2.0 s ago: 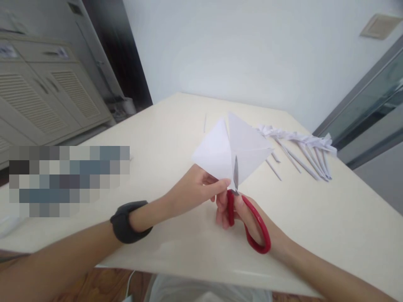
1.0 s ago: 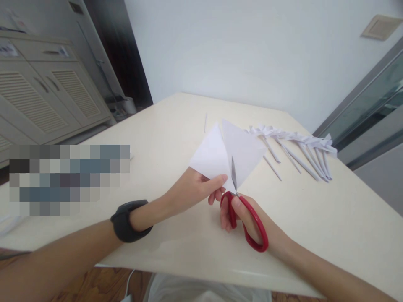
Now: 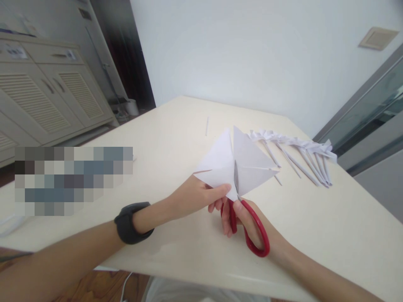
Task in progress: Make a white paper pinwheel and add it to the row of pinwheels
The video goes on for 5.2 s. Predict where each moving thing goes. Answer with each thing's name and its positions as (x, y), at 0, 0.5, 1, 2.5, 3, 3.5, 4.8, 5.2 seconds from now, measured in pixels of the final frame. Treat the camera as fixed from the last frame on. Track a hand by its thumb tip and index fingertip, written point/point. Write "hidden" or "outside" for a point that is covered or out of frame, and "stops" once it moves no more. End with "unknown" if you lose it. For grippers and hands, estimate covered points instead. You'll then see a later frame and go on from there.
white paper square with diagonal slits: (234, 164) (229, 166) (231, 167) (226, 160) (225, 160) (236, 179) (222, 198) (236, 203)
red-handled scissors: (241, 209) (239, 209) (238, 209) (240, 207) (254, 188) (249, 193) stops
left hand: (231, 187)/(220, 209) (229, 181)/(220, 202) (231, 184)/(219, 207) (225, 174)/(215, 197) (226, 173)/(223, 191) (232, 193)/(228, 206) (223, 175)/(226, 172) (230, 191)/(233, 187)
right hand: (234, 201)/(225, 225) (233, 202)/(220, 225) (234, 201)/(217, 226) (229, 207)/(220, 225) (253, 189)/(251, 183) unknown

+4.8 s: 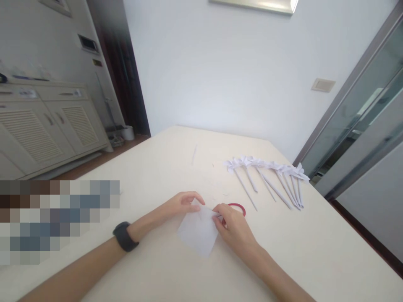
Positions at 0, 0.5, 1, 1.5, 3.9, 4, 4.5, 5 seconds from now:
white paper square with diagonal slits: (200, 229) (214, 233) (211, 223) (210, 227) (217, 177) (227, 181) (220, 229) (212, 240)
left hand: (201, 205)/(205, 202) (208, 222)/(212, 216) (214, 208)/(216, 205) (213, 211)/(215, 208) unknown
right hand: (212, 218)/(211, 210) (215, 215)/(214, 205) (215, 206)/(213, 198) (214, 206)/(213, 197) (226, 156)/(222, 156) (226, 161)/(224, 163) (222, 205)/(219, 206) (215, 219)/(211, 219)

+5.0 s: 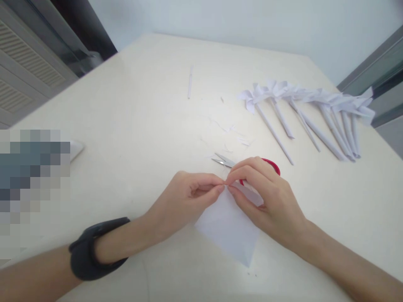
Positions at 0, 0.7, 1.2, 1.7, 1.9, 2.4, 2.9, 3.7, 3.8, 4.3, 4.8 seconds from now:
white paper square with diagonal slits: (233, 221) (232, 237) (233, 235) (233, 236) (234, 237) (232, 235) (231, 235) (229, 231) (227, 229) (226, 229) (225, 218)
left hand: (223, 188)/(231, 197) (224, 205)/(232, 218) (232, 206)/(240, 212) (228, 208)/(233, 217) (227, 206)/(232, 217) (228, 204)/(233, 216) (227, 205)/(231, 216) (226, 202)/(229, 212) (226, 199)/(227, 210) (228, 198)/(229, 206) (225, 197)/(220, 197)
right hand: (236, 189)/(229, 189) (243, 208)/(238, 214) (244, 209)/(237, 209) (237, 204)/(235, 202) (236, 201)/(235, 201) (236, 201)/(236, 202) (236, 201)/(237, 203) (239, 198)/(239, 200) (241, 195)/(240, 195) (240, 197)/(238, 200) (244, 194)/(239, 196)

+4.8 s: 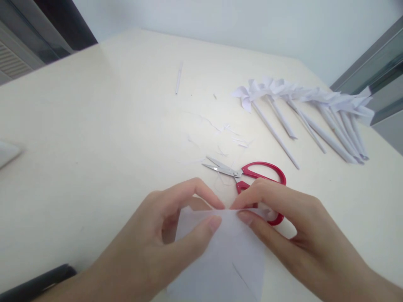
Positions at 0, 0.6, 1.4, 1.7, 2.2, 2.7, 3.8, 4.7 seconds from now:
white paper square with diagonal slits: (222, 257) (229, 262) (232, 272) (232, 274) (237, 280) (237, 281) (238, 296) (227, 264)
left hand: (221, 221)/(214, 220) (227, 225)/(228, 239) (229, 224)/(228, 244) (228, 231)/(229, 246) (234, 250)/(233, 251) (231, 238)/(229, 256) (231, 242)/(229, 258) (217, 215)/(212, 233)
right hand: (247, 214)/(242, 218) (242, 222)/(239, 225) (243, 224)/(239, 221) (248, 228)/(240, 234) (252, 233)/(238, 247) (240, 230)/(237, 234) (242, 231)/(240, 236) (245, 230)/(243, 210)

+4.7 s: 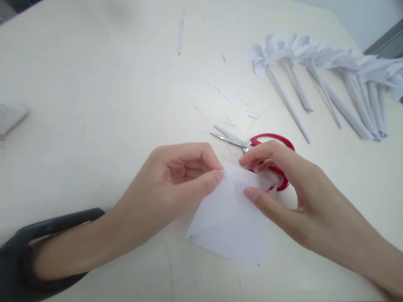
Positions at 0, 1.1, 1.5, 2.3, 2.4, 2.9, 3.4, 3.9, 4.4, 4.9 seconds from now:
white paper square with diagonal slits: (232, 213) (231, 218) (238, 231) (244, 238) (243, 239) (242, 240) (244, 237) stops
left hand: (224, 175)/(220, 188) (232, 189)/(238, 194) (244, 196)/(239, 211) (228, 196)/(235, 219) (229, 195)/(238, 216) (233, 195)/(240, 214) (232, 195)/(236, 211) (233, 196)/(233, 212) (229, 196)/(230, 214) (234, 200)/(229, 217)
right hand: (249, 190)/(249, 174) (248, 190)/(247, 187) (249, 191)/(249, 191) (256, 194)/(248, 195) (255, 192)/(248, 196) (255, 197)/(249, 202) (257, 189)/(246, 191) (241, 201)/(244, 193) (245, 196)/(252, 201) (246, 198)/(250, 202)

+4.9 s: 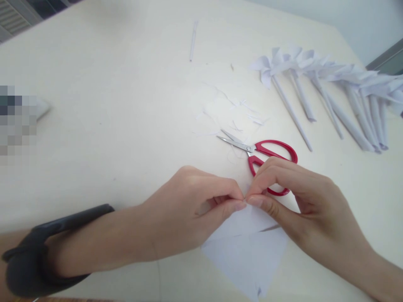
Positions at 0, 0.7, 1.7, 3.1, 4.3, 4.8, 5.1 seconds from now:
white paper square with diagonal slits: (248, 236) (245, 241) (242, 239) (240, 241) (252, 205) (257, 219) (255, 239)
left hand: (238, 201)/(233, 218) (231, 202)/(227, 220) (232, 200)/(229, 216) (233, 202)/(228, 216) (226, 182)/(217, 201) (239, 205)/(208, 210) (251, 215)/(236, 186)
right hand: (250, 200)/(254, 204) (243, 209)/(250, 203) (251, 194)/(256, 204) (245, 202)/(257, 209) (256, 191)/(258, 175) (258, 188)/(255, 182) (252, 201)/(251, 195)

